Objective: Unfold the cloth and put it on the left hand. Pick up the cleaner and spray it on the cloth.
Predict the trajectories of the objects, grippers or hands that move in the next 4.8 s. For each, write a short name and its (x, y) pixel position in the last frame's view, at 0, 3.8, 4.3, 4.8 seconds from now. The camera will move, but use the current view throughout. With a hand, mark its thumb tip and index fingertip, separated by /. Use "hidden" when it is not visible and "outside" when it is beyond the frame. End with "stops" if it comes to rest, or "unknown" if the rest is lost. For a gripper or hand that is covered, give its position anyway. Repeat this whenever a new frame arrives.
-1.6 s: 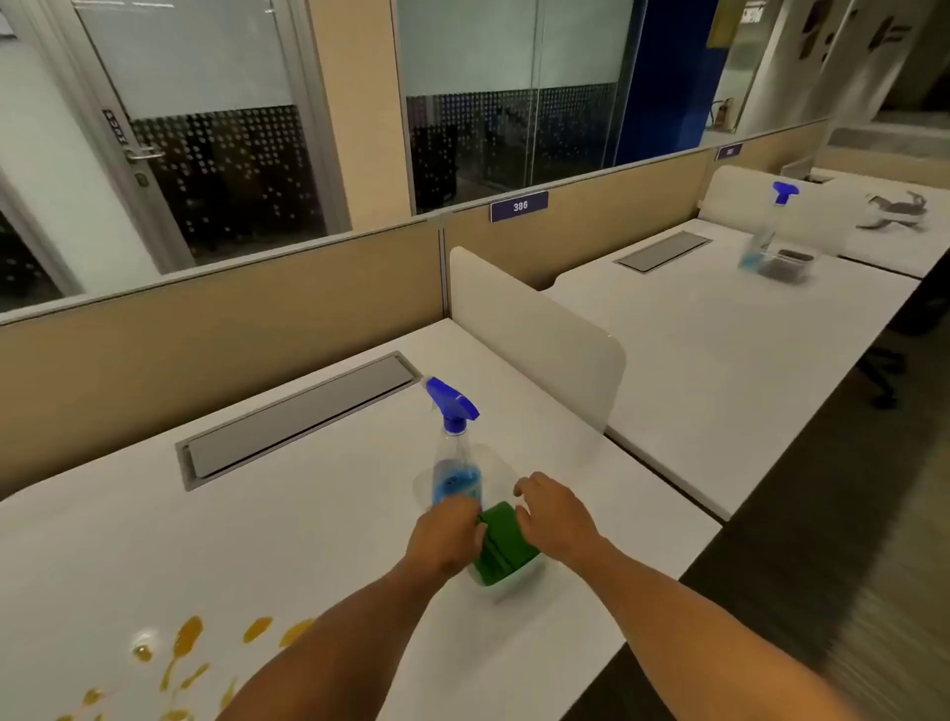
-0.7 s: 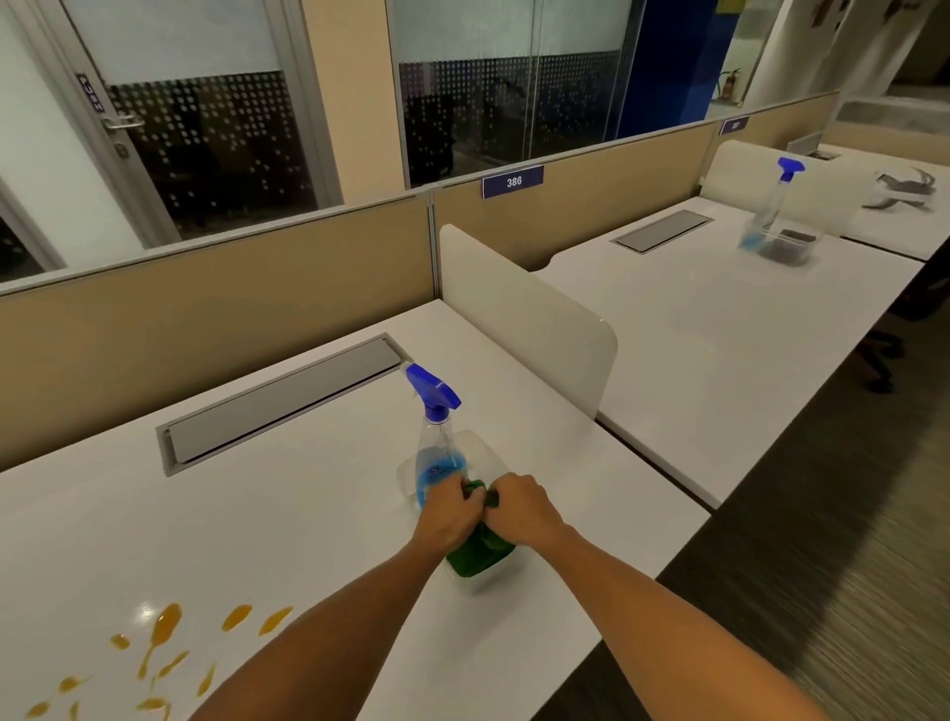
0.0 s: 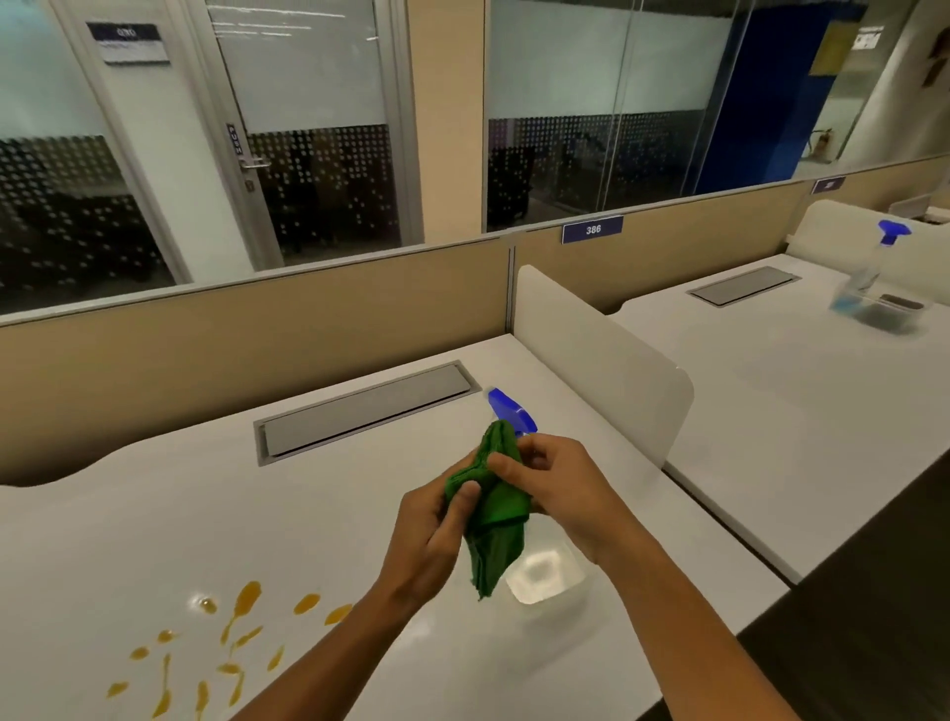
green cloth: (493, 505) hidden (58, 636) (69, 633)
spray bottle of blue cleaner: (509, 431) hidden (333, 603) (368, 573)

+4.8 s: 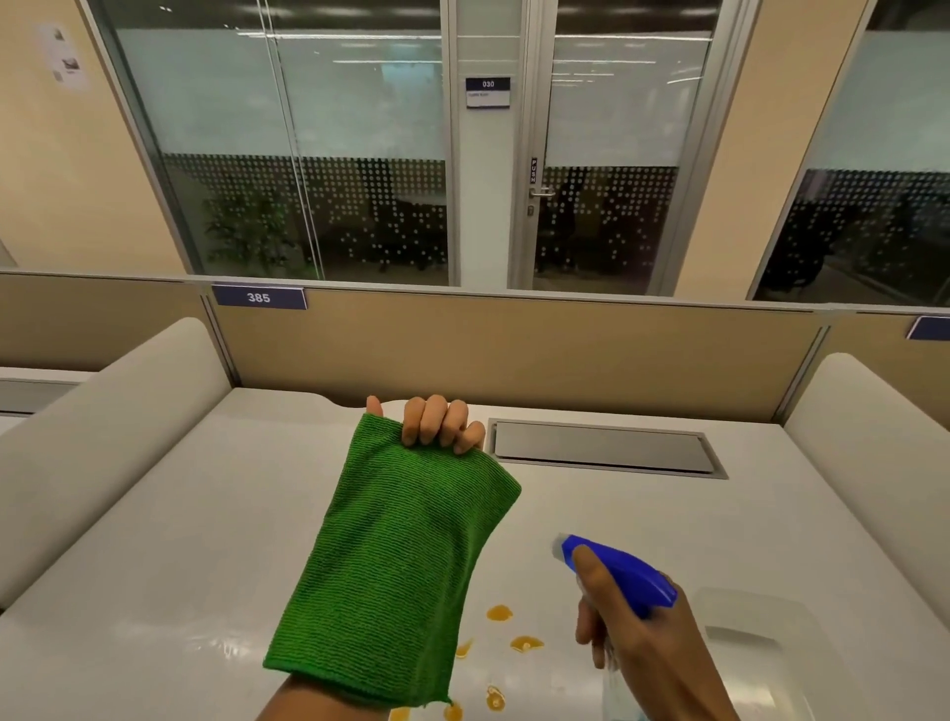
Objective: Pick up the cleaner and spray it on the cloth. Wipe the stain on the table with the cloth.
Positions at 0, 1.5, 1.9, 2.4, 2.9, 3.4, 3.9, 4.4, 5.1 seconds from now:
green cloth: (390, 557) (373, 603) (409, 658) (492, 715) (536, 676) (536, 682) (477, 581) (333, 630) (491, 665)
spray bottle of blue cleaner: (626, 654) (639, 515) stops
left hand: (391, 389)/(425, 437) (388, 425)/(414, 474) (423, 471)/(446, 522) (399, 540)/(435, 544) (264, 596)/(265, 593) (259, 627)/(252, 595) (260, 625)/(256, 588) (247, 609)/(242, 576) (256, 619)/(249, 587)
right hand: (586, 552)/(580, 617) (658, 511)/(687, 510) (468, 683)/(446, 669) (537, 700)/(516, 671) outside (487, 683)/(547, 638) (430, 581)/(472, 546) (280, 674)/(307, 605) (444, 705)/(468, 630)

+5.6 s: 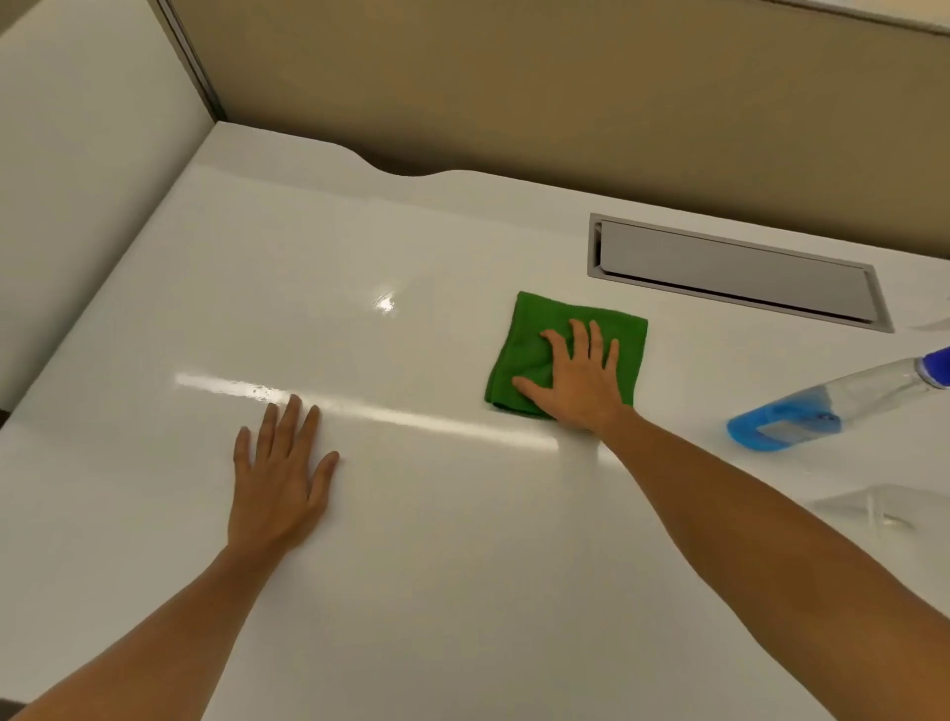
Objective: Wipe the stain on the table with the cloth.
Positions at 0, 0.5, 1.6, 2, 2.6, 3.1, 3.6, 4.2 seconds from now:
green cloth: (567, 357) (426, 390) (422, 431) (535, 362) (669, 575) (708, 634) (529, 492) (543, 645)
right hand: (516, 377)/(546, 334) (370, 434)/(379, 364) (365, 465)/(376, 398) (482, 377)/(502, 328) (602, 592)/(635, 522) (636, 645)/(658, 561) (463, 531)/(482, 451) (478, 696)/(492, 587)

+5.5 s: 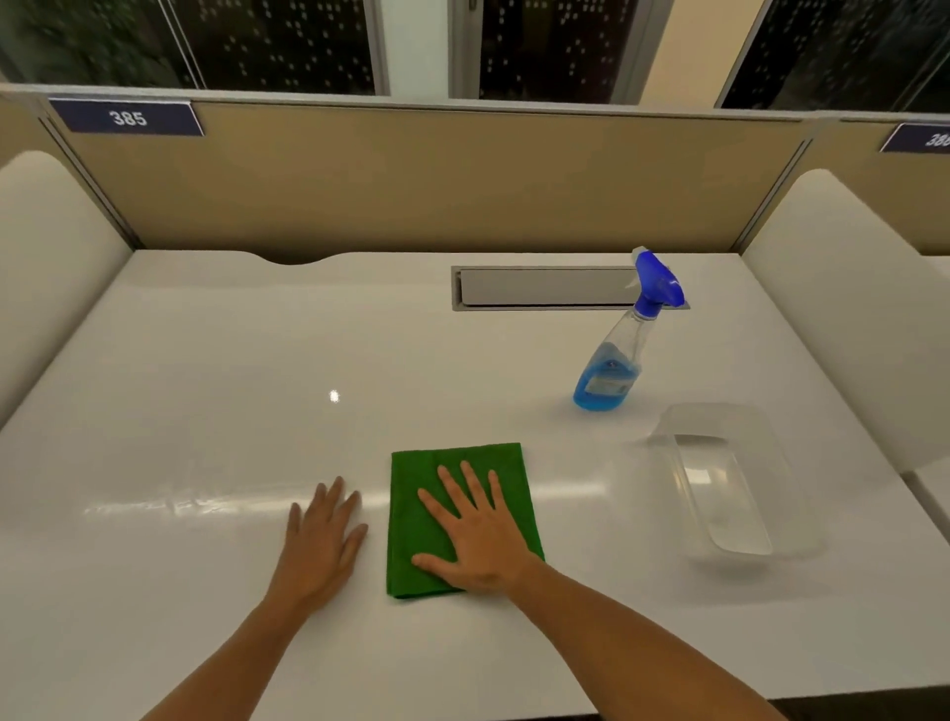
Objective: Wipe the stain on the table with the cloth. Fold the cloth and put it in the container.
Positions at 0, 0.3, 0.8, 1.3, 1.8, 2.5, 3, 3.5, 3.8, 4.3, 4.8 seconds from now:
green cloth: (462, 519) (462, 520) (467, 521) (469, 520) (489, 431) (513, 409) (528, 429) (532, 430) (538, 446) (513, 470) (504, 480)
left hand: (362, 521)/(353, 489) (419, 520)/(396, 501) (419, 511)/(397, 500) (421, 508)/(420, 501) (425, 418)/(427, 398) (431, 383)/(443, 378) (505, 389)/(513, 379) (516, 400)/(512, 373) (518, 408)/(533, 385) (509, 411)/(545, 406) (521, 432)/(545, 421)
right hand: (414, 554)/(423, 485) (472, 535)/(481, 496) (515, 503)/(519, 499) (515, 504)/(522, 496) (550, 406)/(546, 388) (590, 382)/(581, 373) (535, 391)/(540, 380) (567, 396)/(569, 373) (573, 408)/(559, 398) (551, 485)/(532, 440) (541, 504)/(522, 472)

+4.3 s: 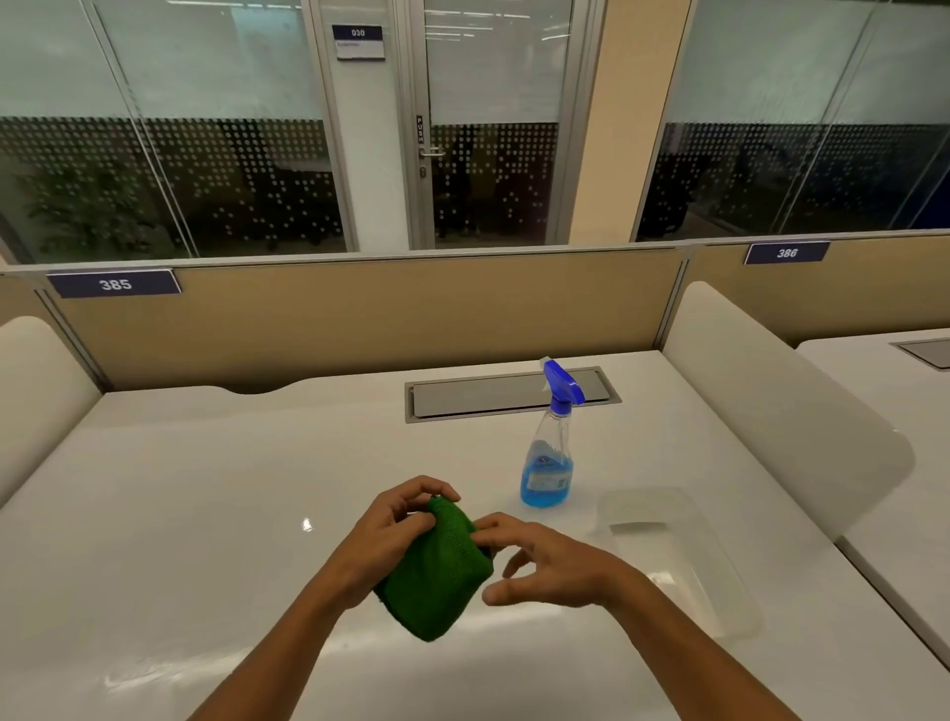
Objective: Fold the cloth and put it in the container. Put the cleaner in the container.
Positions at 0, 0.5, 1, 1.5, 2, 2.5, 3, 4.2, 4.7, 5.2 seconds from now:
green cloth: (433, 569) (429, 581) (421, 581) (439, 569) (530, 545) (689, 560) (685, 592) (679, 599) stops
left hand: (432, 512)/(459, 503) (443, 531)/(463, 518) (433, 530)/(441, 536) (442, 517)/(446, 528) (512, 507)/(513, 508) (665, 531)/(654, 515) (662, 561)/(653, 551) (610, 523)/(583, 521) (618, 546)/(611, 543) (620, 540)/(615, 541)
right hand: (473, 581)/(455, 539) (471, 605)/(454, 574) (461, 586)/(453, 555) (468, 573)/(456, 537) (550, 531)/(554, 495) (706, 547)/(710, 525) (701, 574)/(711, 554) (659, 500)/(659, 484) (582, 469)/(581, 437) (543, 463)/(544, 441)

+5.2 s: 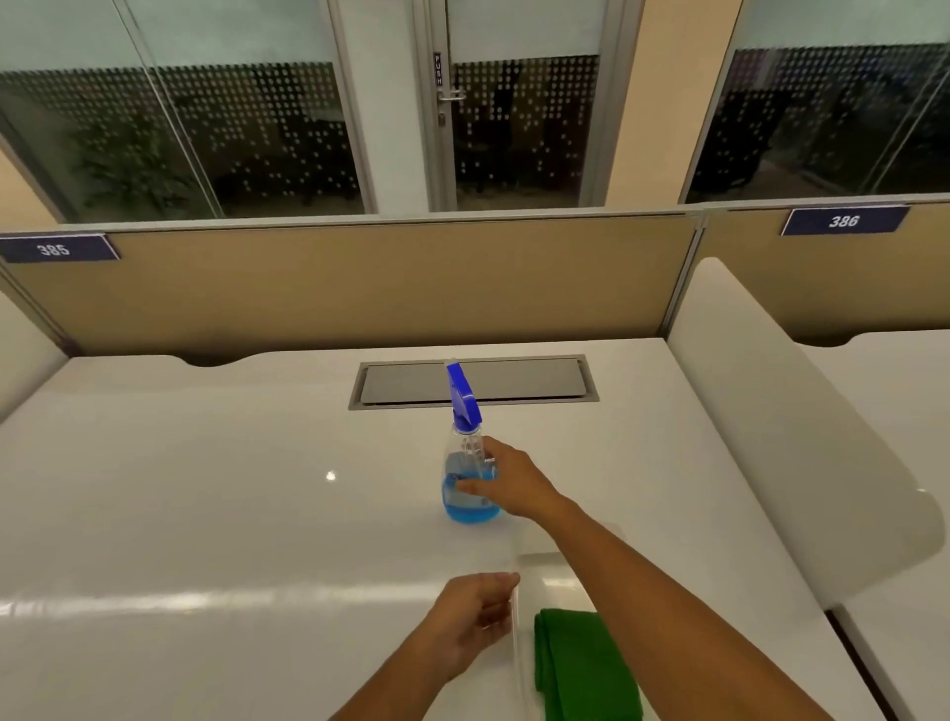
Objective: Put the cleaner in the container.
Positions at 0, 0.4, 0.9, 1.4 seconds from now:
spray bottle of blue cleaner: (468, 455) (494, 435) (574, 483) (573, 530)
right hand: (451, 482)/(468, 451) (477, 462)/(493, 430) (564, 521)/(563, 475) (558, 559)/(568, 515)

